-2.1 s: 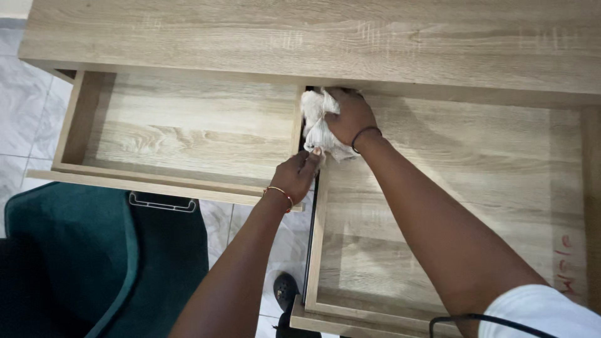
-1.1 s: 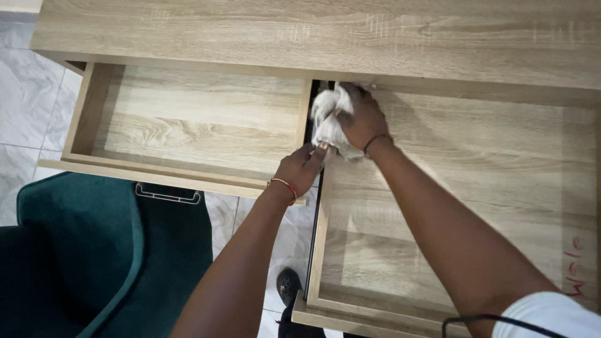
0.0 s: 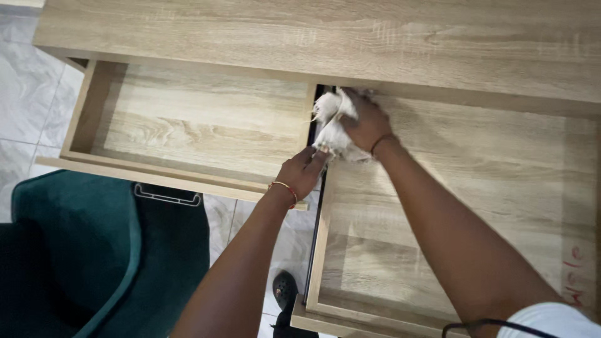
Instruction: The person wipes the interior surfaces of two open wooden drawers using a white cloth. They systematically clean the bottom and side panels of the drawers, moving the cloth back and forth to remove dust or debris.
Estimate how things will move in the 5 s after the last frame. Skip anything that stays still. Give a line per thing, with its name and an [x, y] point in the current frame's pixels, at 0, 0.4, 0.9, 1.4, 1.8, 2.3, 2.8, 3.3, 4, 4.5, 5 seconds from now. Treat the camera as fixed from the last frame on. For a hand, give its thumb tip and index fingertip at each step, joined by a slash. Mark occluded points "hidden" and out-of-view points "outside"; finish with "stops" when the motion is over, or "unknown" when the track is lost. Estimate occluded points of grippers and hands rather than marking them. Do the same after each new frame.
white cloth: [336, 125] [311, 267] [339, 132] [320, 216] [321, 217] [336, 137] [315, 237] [337, 134] [338, 147] [323, 211] [341, 162]
left hand: [325, 149]/[317, 156] [329, 153]/[322, 150] [336, 156]/[319, 164] [329, 149]/[318, 147] [332, 151]/[325, 153] [329, 151]/[317, 170] [330, 152]/[323, 159] [329, 151]/[319, 164] [331, 153]/[324, 159] [329, 150]/[324, 154] [332, 152]/[327, 161]
right hand: [339, 118]/[344, 86] [315, 278]/[324, 234] [335, 152]/[340, 119] [324, 226]/[332, 186] [329, 217]/[334, 180] [335, 149]/[340, 117] [325, 237]/[332, 201] [336, 150]/[339, 119] [338, 164]/[340, 130] [325, 228]/[336, 193] [339, 177]/[341, 141]

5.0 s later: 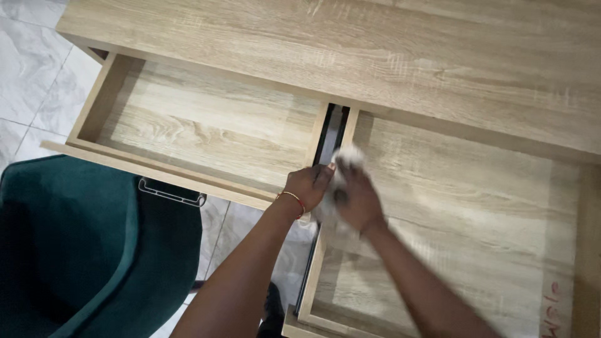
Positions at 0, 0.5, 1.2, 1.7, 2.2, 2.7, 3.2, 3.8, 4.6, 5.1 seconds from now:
white cloth: [340, 178] [333, 190] [331, 200] [341, 168] [341, 185] [342, 168] [343, 174] [339, 208] [344, 159] [343, 203]
left hand: [333, 168]/[327, 176] [329, 169]/[320, 182] [326, 234]/[320, 211] [330, 242]/[326, 200] [331, 243]/[326, 201] [324, 245]/[325, 199] [323, 245]/[326, 204] [329, 242]/[324, 208] [333, 239]/[328, 208] [332, 236]/[329, 202]
right hand: [337, 193]/[341, 159] [331, 209]/[339, 176] [338, 218]/[328, 186] [351, 182]/[341, 149] [356, 206]/[346, 172] [354, 192]/[342, 159] [354, 191]/[341, 159] [349, 226]/[335, 196] [353, 170]/[346, 138] [352, 214]/[340, 183]

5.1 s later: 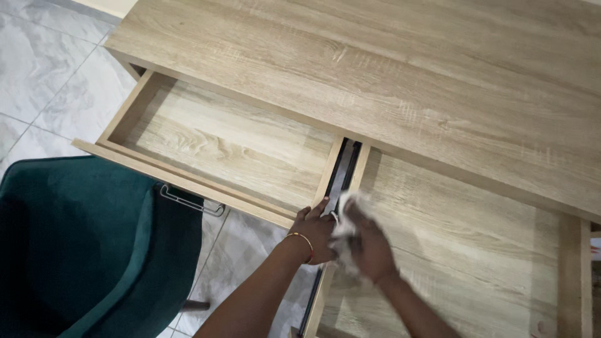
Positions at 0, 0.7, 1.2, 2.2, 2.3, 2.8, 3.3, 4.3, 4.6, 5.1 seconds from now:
white cloth: [347, 227] [326, 289] [358, 184] [349, 215] [340, 205] [326, 284] [318, 331] outside outside outside
left hand: [335, 257]/[334, 224] [323, 241]/[334, 223] [327, 243]/[335, 226] [311, 300]/[314, 266] [309, 315]/[310, 279] outside/[310, 322] outside outside outside outside
right hand: [355, 238]/[347, 208] [344, 301]/[338, 263] [368, 186]/[370, 161] [360, 222]/[361, 200] [343, 230]/[348, 199] [330, 290]/[334, 263] outside/[338, 326] outside outside outside

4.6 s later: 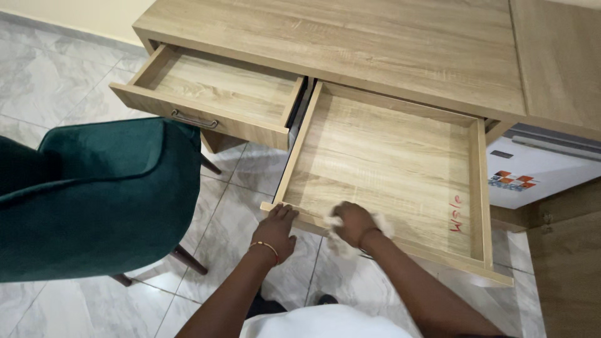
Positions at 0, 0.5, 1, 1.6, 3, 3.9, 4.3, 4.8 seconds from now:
white cloth: [349, 232] [409, 243] [291, 205] [354, 222] [322, 213] [390, 234] [295, 205] [429, 249]
left hand: [294, 239]/[295, 211] [284, 236]/[290, 210] [277, 234]/[282, 214] [268, 226]/[274, 213] [278, 231]/[283, 212] [277, 223]/[278, 210] [278, 224]/[278, 212] [278, 218]/[279, 207]
right hand: [335, 228]/[334, 215] [397, 255]/[392, 233] [301, 196]/[295, 185] [352, 239]/[346, 215] [321, 232]/[323, 211] [388, 240]/[393, 227] [298, 225]/[295, 212] [419, 254]/[423, 241]

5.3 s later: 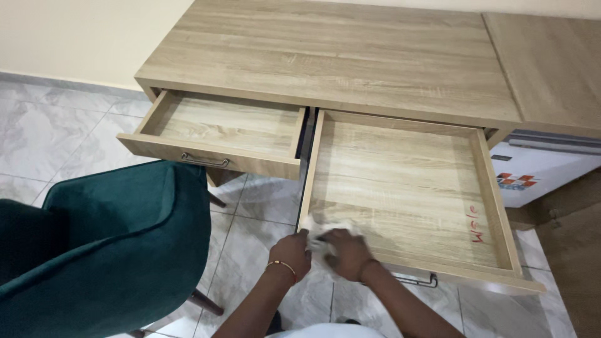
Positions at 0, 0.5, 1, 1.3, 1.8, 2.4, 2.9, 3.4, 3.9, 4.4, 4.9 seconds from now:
white cloth: [326, 238] [472, 265] [323, 234] [428, 263] [396, 254] [460, 269] [351, 245] [425, 271] [380, 253] [355, 245] [461, 272]
left hand: [307, 252]/[305, 239] [309, 254]/[307, 241] [307, 254]/[308, 237] [308, 254]/[306, 244] [310, 255]/[306, 247] [307, 252]/[306, 244] [307, 255]/[305, 248] [309, 259]/[308, 248] [320, 249]/[311, 238] [327, 262]/[319, 243] [318, 265]/[314, 251]
right hand: [327, 261]/[321, 240] [463, 269]/[470, 257] [318, 262]/[314, 244] [421, 262]/[428, 249] [383, 262]/[389, 246] [466, 279]/[455, 255] [349, 267]/[342, 243] [425, 269]/[426, 254] [378, 267]/[373, 250] [352, 269]/[346, 246] [458, 277]/[456, 258]

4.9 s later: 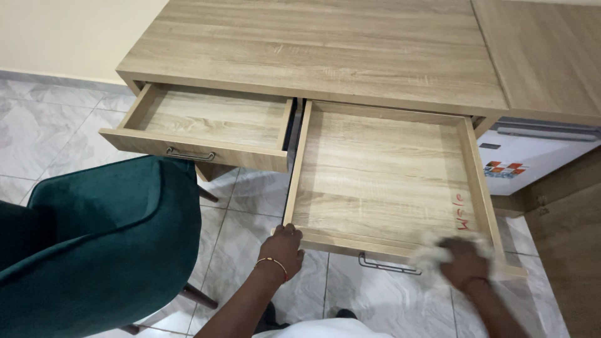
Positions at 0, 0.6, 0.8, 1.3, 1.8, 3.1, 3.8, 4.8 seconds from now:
white cloth: [443, 257] [369, 241] [463, 263] [336, 237] [419, 257] [479, 253] [314, 227] [319, 225]
right hand: [440, 262]/[439, 244] [371, 255]/[367, 236] [465, 259]/[467, 246] [331, 251]/[330, 235] [415, 247]/[416, 233] [479, 271]/[473, 245] [319, 251]/[307, 234] [312, 261]/[304, 235]

